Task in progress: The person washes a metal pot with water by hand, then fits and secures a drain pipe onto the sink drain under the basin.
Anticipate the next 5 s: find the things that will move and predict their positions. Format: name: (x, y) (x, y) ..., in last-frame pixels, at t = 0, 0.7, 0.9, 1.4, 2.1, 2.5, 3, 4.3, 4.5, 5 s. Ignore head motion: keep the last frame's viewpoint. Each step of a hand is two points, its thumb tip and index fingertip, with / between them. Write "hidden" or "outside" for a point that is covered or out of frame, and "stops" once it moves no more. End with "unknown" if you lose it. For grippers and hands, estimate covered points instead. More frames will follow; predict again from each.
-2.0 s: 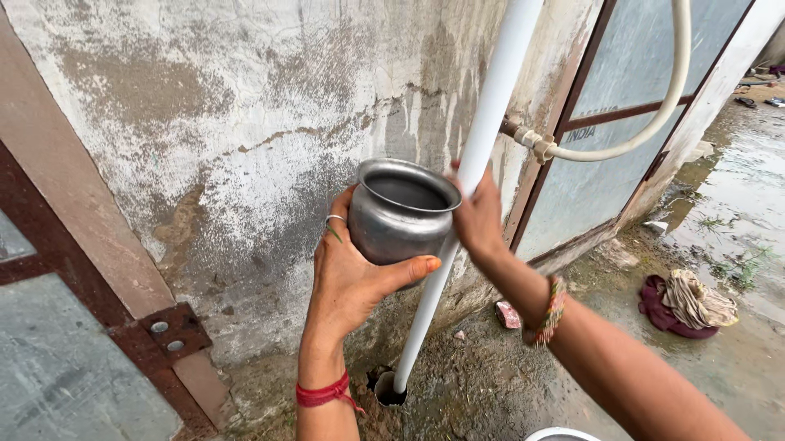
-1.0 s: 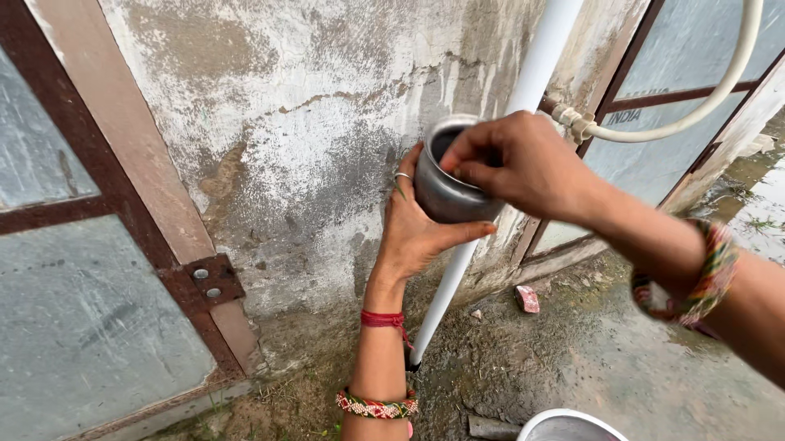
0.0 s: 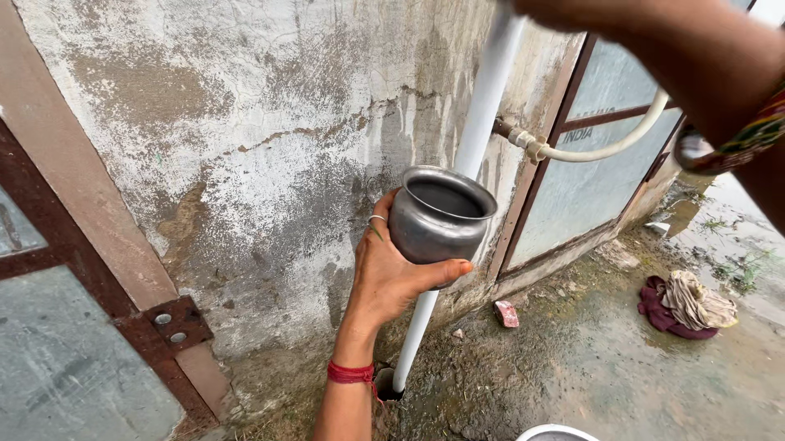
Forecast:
small steel pot: (440, 218) (428, 215) (418, 213) (408, 206) (401, 207) (404, 213) (414, 225) (414, 238) (422, 239) (475, 271)
left hand: (469, 271)/(406, 190) (456, 267)/(391, 187) (445, 262)/(385, 186) (438, 261)/(372, 179) (429, 260)/(366, 184) (429, 263)/(372, 191) (432, 279)/(388, 200) (435, 296)/(382, 210) (436, 295)/(390, 206) (473, 339)/(441, 225)
right hand: (474, 37)/(484, 42) (463, 134)/(461, 127) (471, 165)/(469, 166) outside/(482, 2) (446, 217)/(442, 221) (414, 293)/(414, 306) (411, 310)/(427, 300) (479, 232)/(475, 234) (490, 218)/(509, 227) (455, 265)/(465, 273)

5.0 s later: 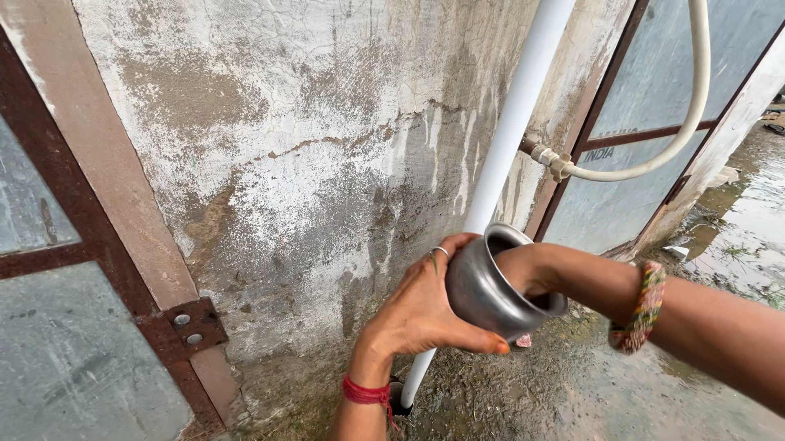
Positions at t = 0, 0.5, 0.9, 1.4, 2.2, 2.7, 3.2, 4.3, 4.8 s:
small steel pot: (497, 288) (453, 255) (439, 254) (430, 251) (421, 246) (435, 251) (462, 270) (439, 249) (456, 266)
left hand: (494, 357)/(463, 238) (465, 315)/(436, 222) (453, 314)/(414, 220) (443, 309)/(398, 217) (435, 305)/(393, 214) (446, 308)/(405, 220) (472, 323)/(435, 232) (449, 307)/(409, 214) (465, 329)/(417, 219)
right hand: (477, 281)/(487, 289) (541, 30)/(558, 59) outside/(585, 14) outside/(527, 8) (458, 220)/(462, 219) (450, 277)/(465, 233) (498, 238)/(482, 226) (531, 15)/(530, 30) (456, 262)/(465, 289)

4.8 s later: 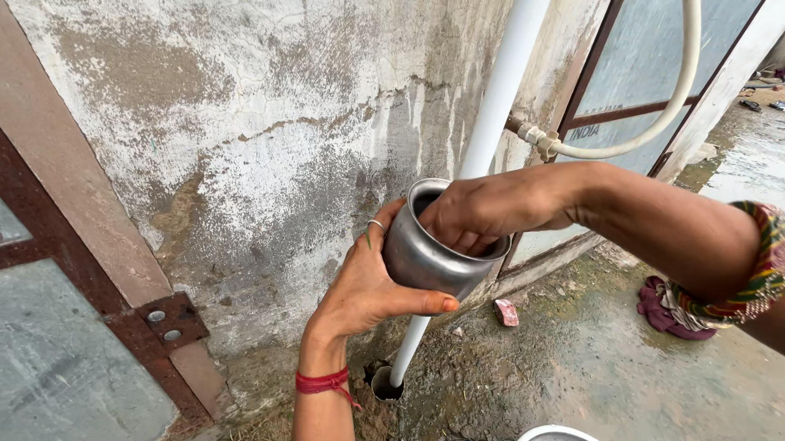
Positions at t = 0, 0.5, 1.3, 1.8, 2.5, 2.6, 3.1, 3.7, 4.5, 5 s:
small steel pot: (439, 249) (483, 288) (480, 257) (494, 275) (455, 197) (448, 196) (430, 216) (432, 218) (508, 330) (530, 377)
left hand: (449, 313)/(398, 201) (408, 231)/(442, 246) (427, 271)/(434, 274) (428, 248)/(436, 238) (456, 270)/(448, 252) (453, 275)/(440, 261) (432, 292)/(414, 281) (442, 297)/(426, 284) (436, 304)/(422, 290) (442, 298)/(423, 288)
right hand: (439, 245)/(449, 272) (477, 246)/(460, 256) (436, 209)/(461, 225) (439, 228)/(454, 235) (454, 126)/(454, 150) (450, 120)/(451, 145) (428, 141)/(437, 171) (432, 144)/(436, 171) (469, 290)/(485, 289) (510, 372)/(527, 349)

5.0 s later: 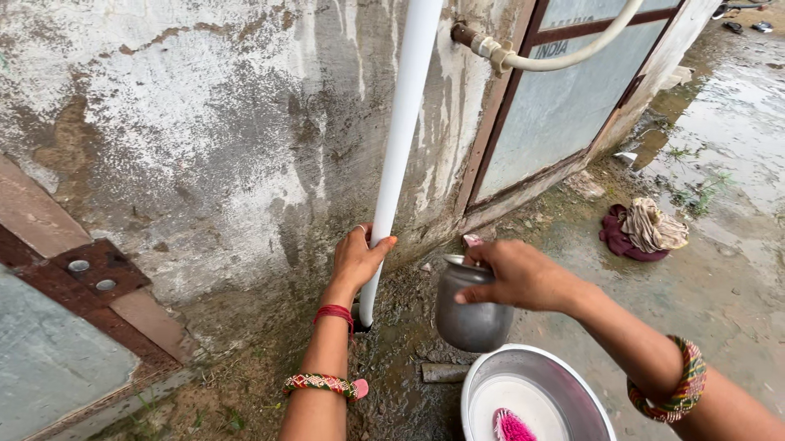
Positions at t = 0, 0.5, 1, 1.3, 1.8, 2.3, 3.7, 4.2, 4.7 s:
small steel pot: (473, 306) (493, 322) (522, 368) (507, 394) (492, 389) (506, 391) hidden hidden hidden
white flexible drain pipe: (404, 123) (404, 123) (404, 123) (404, 123) (404, 123) (404, 123) (413, 90) (410, 98) (417, 104)
left hand: (395, 238)/(378, 230) (471, 262)/(452, 287) (511, 332)/(512, 334) (509, 349)/(514, 351) (501, 339)/(506, 343) (494, 304)/(494, 304) outside outside outside
right hand: (457, 304)/(477, 281) (501, 323)/(493, 299) (544, 371)/(527, 359) (527, 390)/(522, 384) (508, 387)/(494, 376) (502, 323)/(493, 325) outside outside outside

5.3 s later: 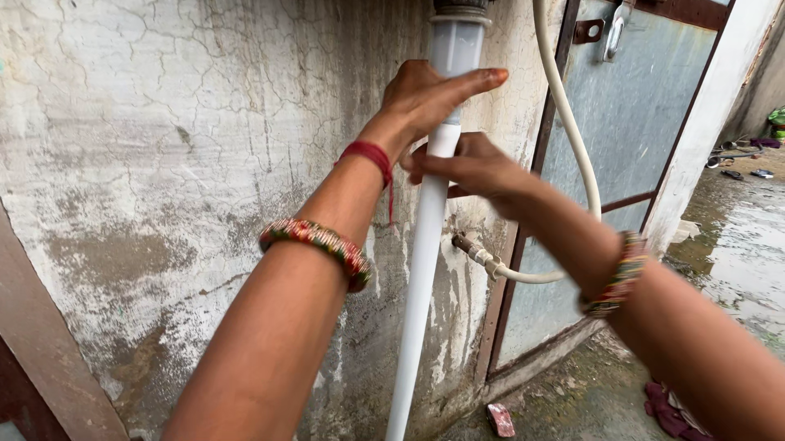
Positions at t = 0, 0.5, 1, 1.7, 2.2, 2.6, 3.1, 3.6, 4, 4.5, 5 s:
white flexible drain pipe: (418, 294) (417, 306) (419, 295) (404, 394) (412, 283) (411, 301) (417, 296) (415, 294) (415, 286) stops
left hand: (490, 86)/(459, 107) (482, 129)/(447, 144) (481, 126)/(462, 143) (479, 115)/(448, 120) (480, 127)/(465, 133) (477, 126)/(447, 126) (478, 116)/(459, 139) (491, 128)/(464, 145) (482, 121)/(479, 132) (476, 122)/(463, 138) (483, 143)/(471, 148)
right hand: (418, 162)/(438, 154) (417, 37)/(435, 19) (421, 36)/(432, 26) (420, 30)/(428, 33) (418, 30)/(423, 42) (420, 27)/(426, 45) (418, 34)/(425, 55) (417, 40)/(424, 55) (418, 40)/(423, 54) (422, 30)/(427, 48) (419, 31)/(427, 49)

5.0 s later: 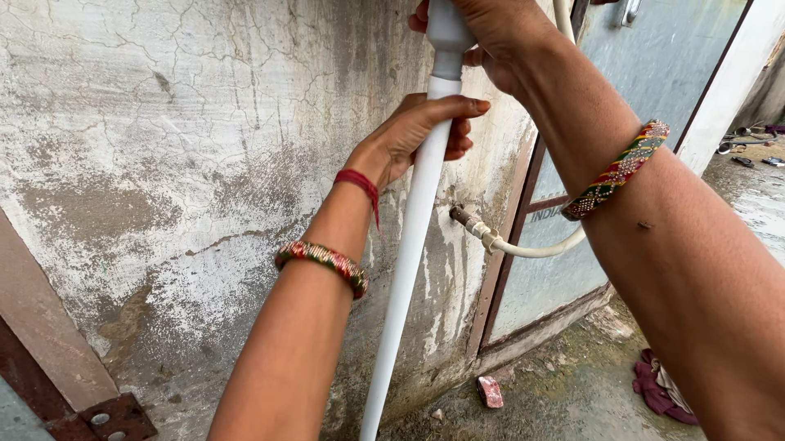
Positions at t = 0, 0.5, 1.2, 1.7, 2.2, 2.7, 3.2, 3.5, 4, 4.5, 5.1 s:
left hand: (486, 111)/(473, 117) (475, 100)/(461, 118) (486, 97)/(479, 106) (474, 95)/(462, 113) (492, 99)/(478, 110) (482, 102)/(463, 111) (477, 103)/(466, 118) (489, 106)/(474, 121) (481, 95)/(471, 110) (472, 94)/(462, 114) (464, 95)/(456, 110)

